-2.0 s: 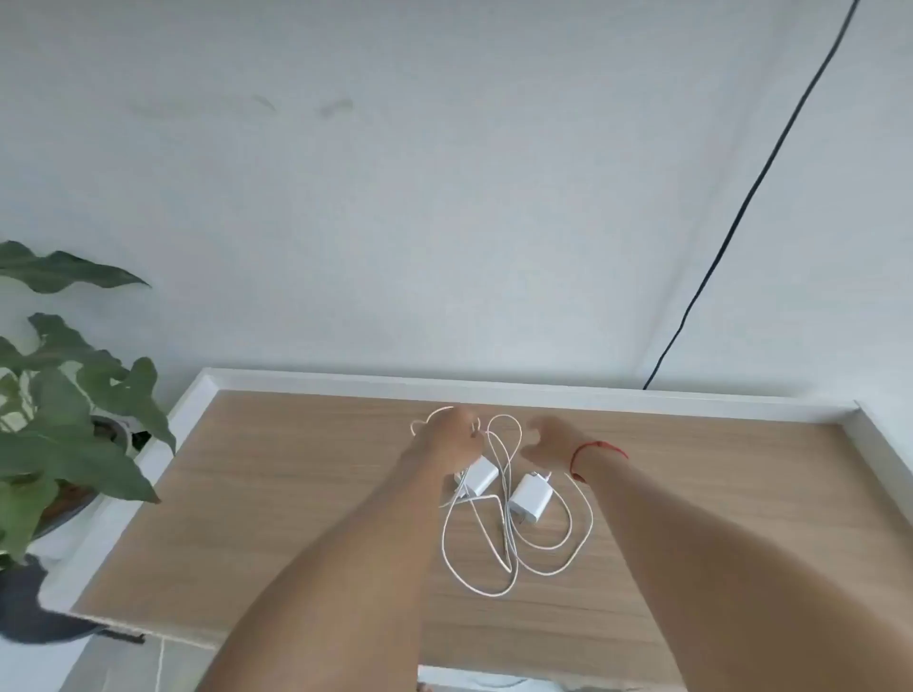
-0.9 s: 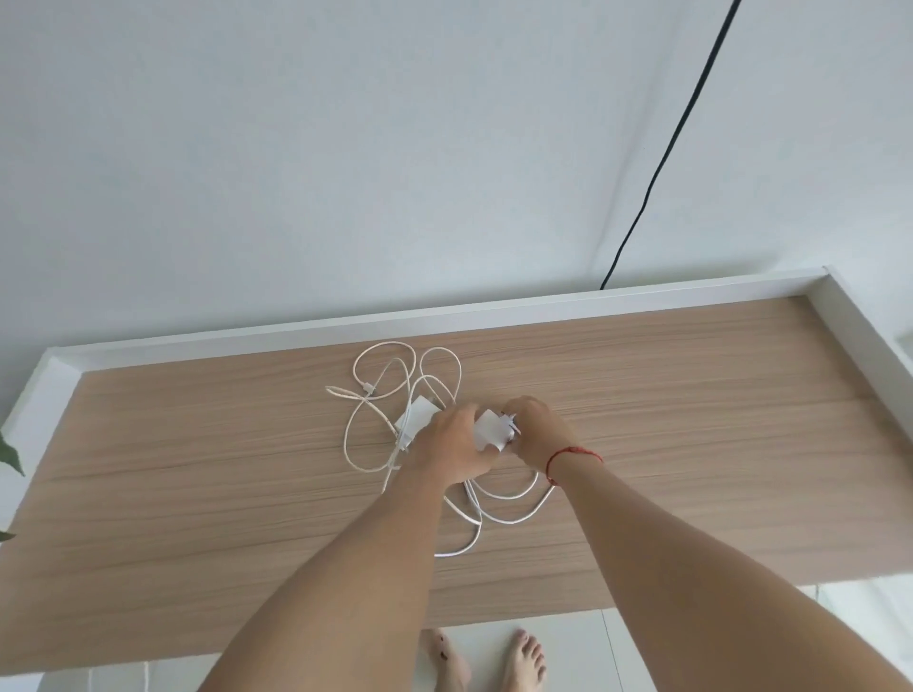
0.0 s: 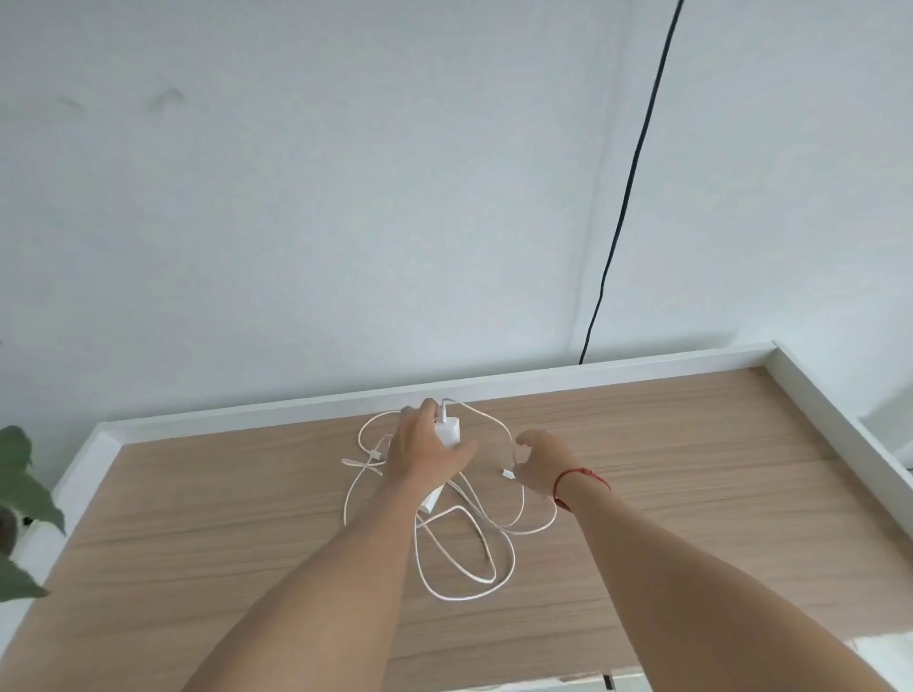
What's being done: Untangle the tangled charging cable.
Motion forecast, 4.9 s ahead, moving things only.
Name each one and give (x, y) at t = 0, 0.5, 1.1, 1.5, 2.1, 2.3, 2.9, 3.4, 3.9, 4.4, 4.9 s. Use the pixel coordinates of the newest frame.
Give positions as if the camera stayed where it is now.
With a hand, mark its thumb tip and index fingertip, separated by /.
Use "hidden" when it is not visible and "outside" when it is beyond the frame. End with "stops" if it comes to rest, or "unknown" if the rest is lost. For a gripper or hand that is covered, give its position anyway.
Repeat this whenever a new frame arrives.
white charger with long cable: (447, 431) (377, 410) (402, 375) (370, 311) (334, 305) (297, 360) (325, 379) (421, 380) (419, 385) (357, 361) (331, 370)
left hand: (468, 443)/(442, 427) (396, 390)/(364, 390) (433, 337)/(428, 347) (388, 269)/(387, 291) (339, 259)/(330, 281) (309, 336)/(307, 348) (334, 377)/(315, 371) (443, 347)/(433, 343) (442, 361)/(438, 358) (382, 336)/(387, 340) (351, 337)/(350, 332)
right hand: (516, 467)/(515, 446) (437, 369)/(446, 383) (385, 245)/(378, 254) (421, 328)/(382, 350) (424, 293)/(412, 296) (496, 283)/(478, 282) (637, 286)/(622, 284) (466, 344)/(457, 352) (471, 344)/(455, 369) (434, 350)/(453, 320) (440, 299)/(437, 329)

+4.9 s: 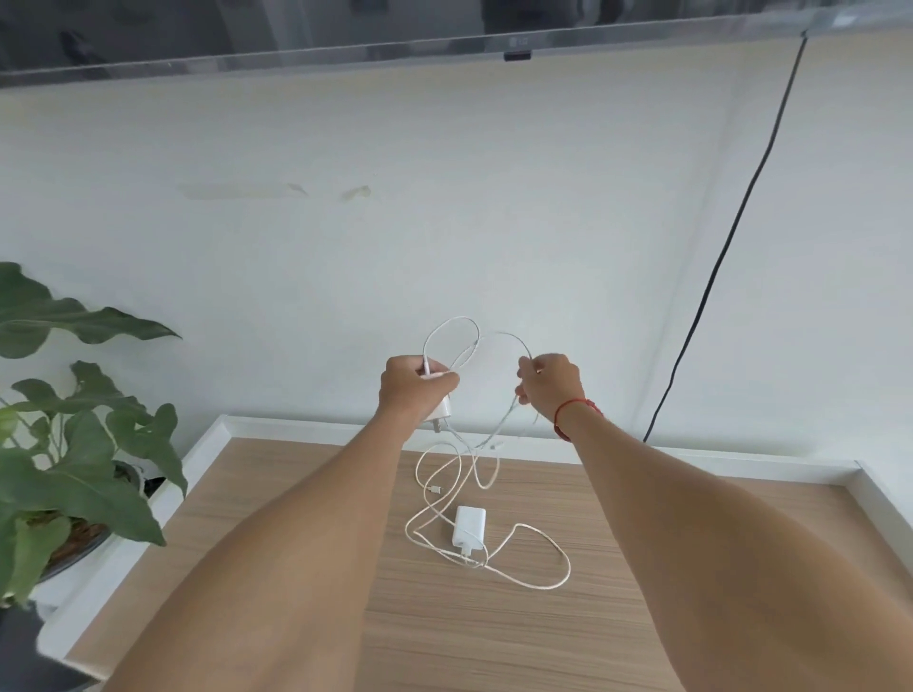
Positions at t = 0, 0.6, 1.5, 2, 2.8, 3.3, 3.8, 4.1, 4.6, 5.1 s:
white charger with long cable: (438, 404) (478, 403) (464, 400) (472, 376) (461, 323) (457, 388) (466, 373) (465, 378) (445, 404) (490, 405)
white charger with shorter cable: (469, 526) (469, 526) (469, 526) (469, 526) (469, 526) (475, 535) (479, 530) (479, 530) (477, 531) (486, 509)
left hand: (456, 381)/(454, 377) (502, 377)/(494, 372) (474, 377)/(472, 374) (494, 352)/(492, 351) (488, 288)/(488, 289) (482, 371)/(478, 363) (491, 350)/(485, 347) (494, 354)/(490, 352) (469, 387)/(465, 383) (508, 388)/(504, 383)
right hand: (527, 363)/(520, 387) (517, 340)/(506, 365) (517, 389)/(520, 406) (514, 436)/(518, 417) (479, 364)/(476, 375) (523, 242)/(511, 258) (547, 343)/(522, 372) (477, 435)/(471, 426) (506, 348)/(502, 365) (546, 291)/(530, 314)

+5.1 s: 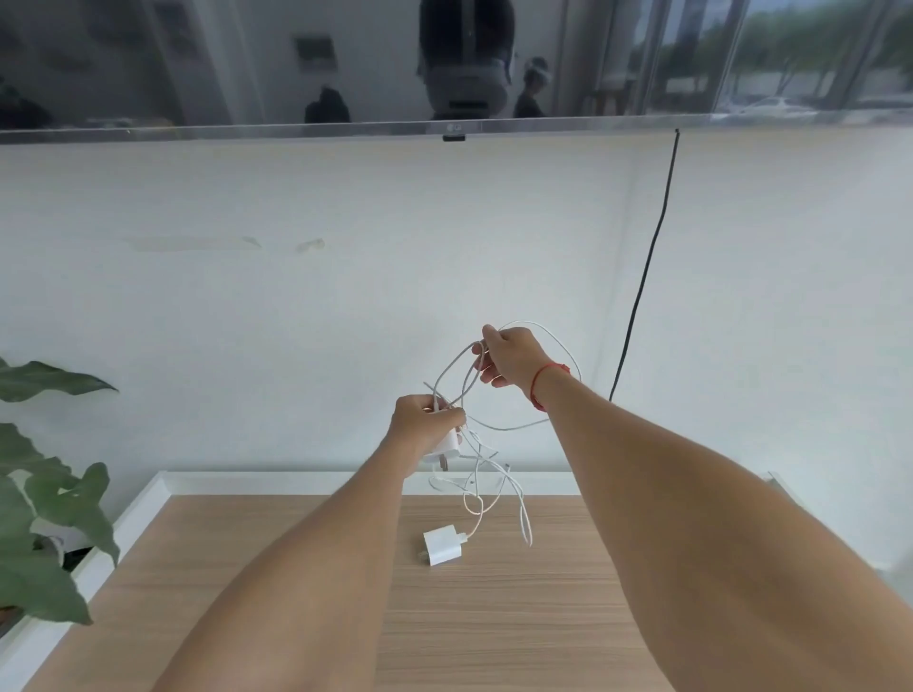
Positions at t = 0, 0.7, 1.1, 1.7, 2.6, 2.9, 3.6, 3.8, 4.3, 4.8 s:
white charger with long cable: (444, 442) (456, 474) (439, 487) (451, 449) (435, 455) (418, 486) (429, 418) (431, 386) (441, 386) (433, 401)
left hand: (459, 425)/(456, 420) (476, 448)/(470, 450) (467, 469)/(457, 466) (477, 428)/(469, 426) (465, 438)/(455, 434) (441, 470)/(431, 464) (434, 393)/(426, 397) (437, 359)/(432, 363) (464, 359)/(453, 360) (462, 375)/(449, 375)
right hand: (490, 333)/(477, 355) (515, 338)/(501, 357) (530, 346)/(514, 367) (491, 432)/(483, 437) (489, 399)/(482, 412) (537, 327)/(523, 336) (551, 175)/(532, 185) (510, 242)/(498, 252) (506, 260)/(489, 262) (456, 400)/(447, 398)

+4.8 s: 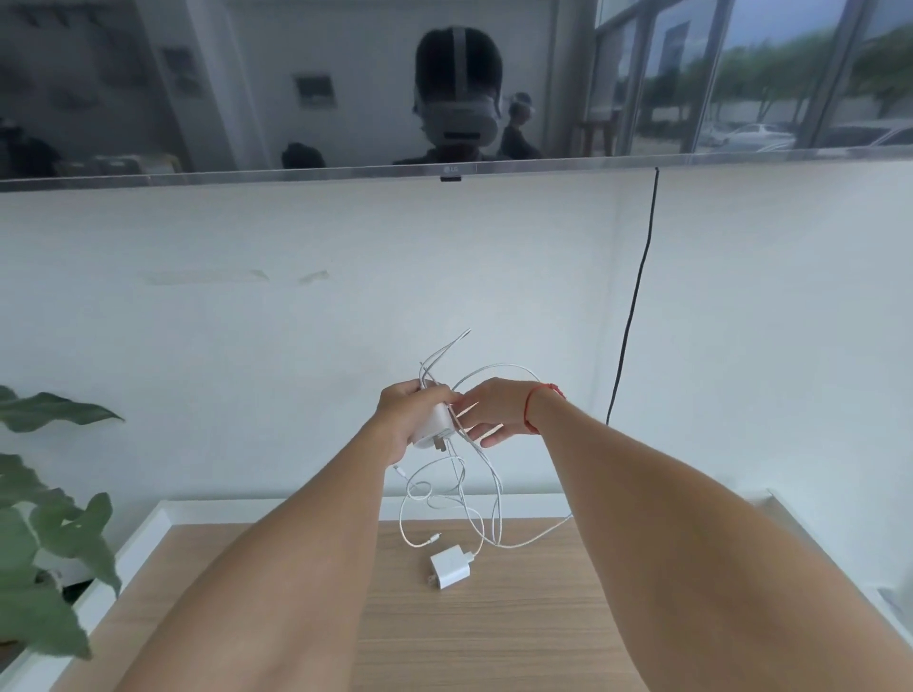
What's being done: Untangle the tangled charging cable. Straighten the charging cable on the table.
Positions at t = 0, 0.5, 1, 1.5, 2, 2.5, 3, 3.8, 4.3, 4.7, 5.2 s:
white charger with long cable: (434, 425) (412, 464) (423, 486) (417, 510) (411, 454) (443, 444) (469, 550) (608, 652) (554, 634) (422, 622) (245, 639)
left hand: (461, 399)/(449, 399) (441, 441)/(431, 439) (452, 468)/(451, 465) (424, 486)/(414, 478) (418, 440)/(414, 442) (452, 426)/(450, 426) (489, 536)/(481, 532) (627, 638)/(619, 632) (572, 640)/(562, 606) (449, 625)/(436, 599) (274, 642)/(270, 621)
right hand: (456, 424)/(447, 422) (470, 421)/(463, 426) (493, 389)/(480, 383) (538, 301)/(521, 303) (542, 345)/(539, 361) (581, 347)/(594, 354) (616, 476)/(612, 491) (783, 613)/(784, 599) (599, 575)/(588, 582) unknown

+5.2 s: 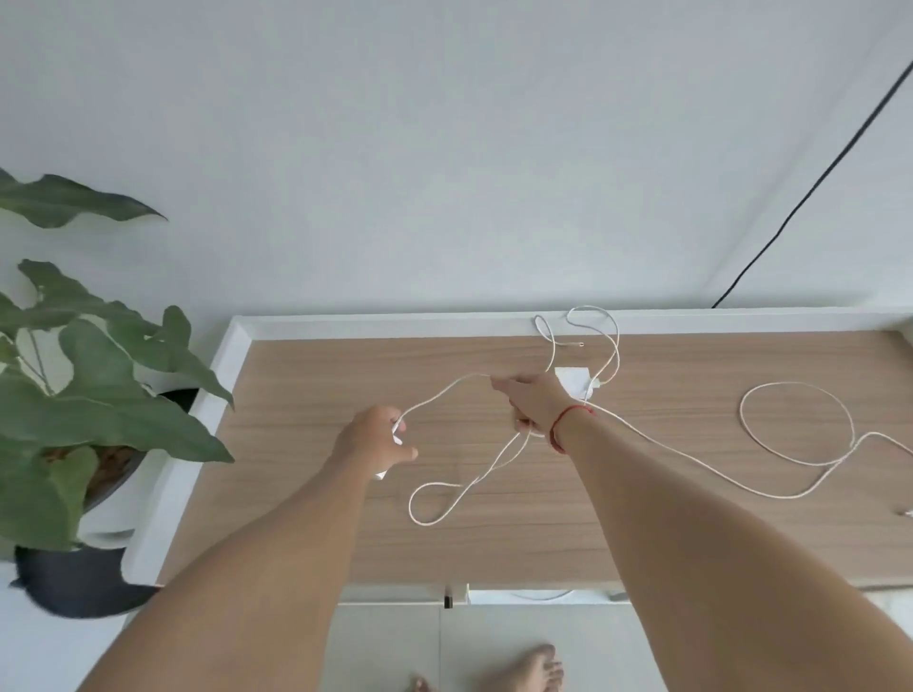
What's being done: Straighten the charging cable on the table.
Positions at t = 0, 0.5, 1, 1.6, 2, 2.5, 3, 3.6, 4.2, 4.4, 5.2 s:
white charger with long cable: (388, 449) (332, 471) (233, 501) (218, 509) (219, 510) (209, 507) (225, 508) (247, 505) (298, 503) (317, 502) (370, 483)
left hand: (415, 451)/(404, 433) (347, 465)/(359, 447) (244, 498)/(268, 487) (290, 495)/(315, 475) (368, 483)/(375, 481) (336, 480)/(342, 477) (462, 479)/(465, 484) (505, 494)/(522, 466) (506, 478)/(506, 475) (590, 467)/(595, 452) (656, 431)/(653, 435)
right hand: (496, 384)/(500, 392) (451, 452)/(458, 464) (389, 468)/(392, 475) (388, 485)/(389, 491) (386, 474)/(382, 479) (470, 490)/(505, 497) (511, 458)/(512, 470) (606, 450)/(596, 456) (727, 433)/(718, 436) (701, 434)/(693, 441) (712, 420)/(709, 430)

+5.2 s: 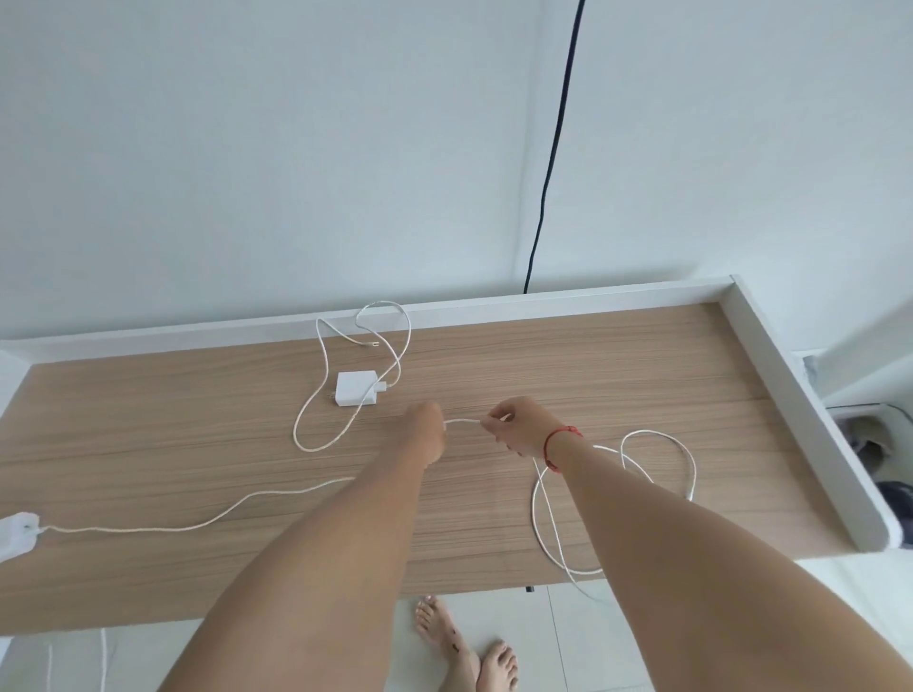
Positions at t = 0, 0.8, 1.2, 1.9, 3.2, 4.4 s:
white charger with long cable: (17, 535) (386, 452) (443, 429) (458, 481) (0, 553) outside
left hand: (432, 433)/(436, 436) (446, 434)/(446, 428) (582, 407)/(589, 429) (568, 430)/(560, 437) (451, 400)/(444, 393) (219, 569)/(222, 555)
right hand: (481, 420)/(483, 429) (611, 405)/(613, 409) (613, 402)/(617, 402) (688, 362)/(675, 373) (536, 358)/(538, 345) (318, 537)/(313, 538)

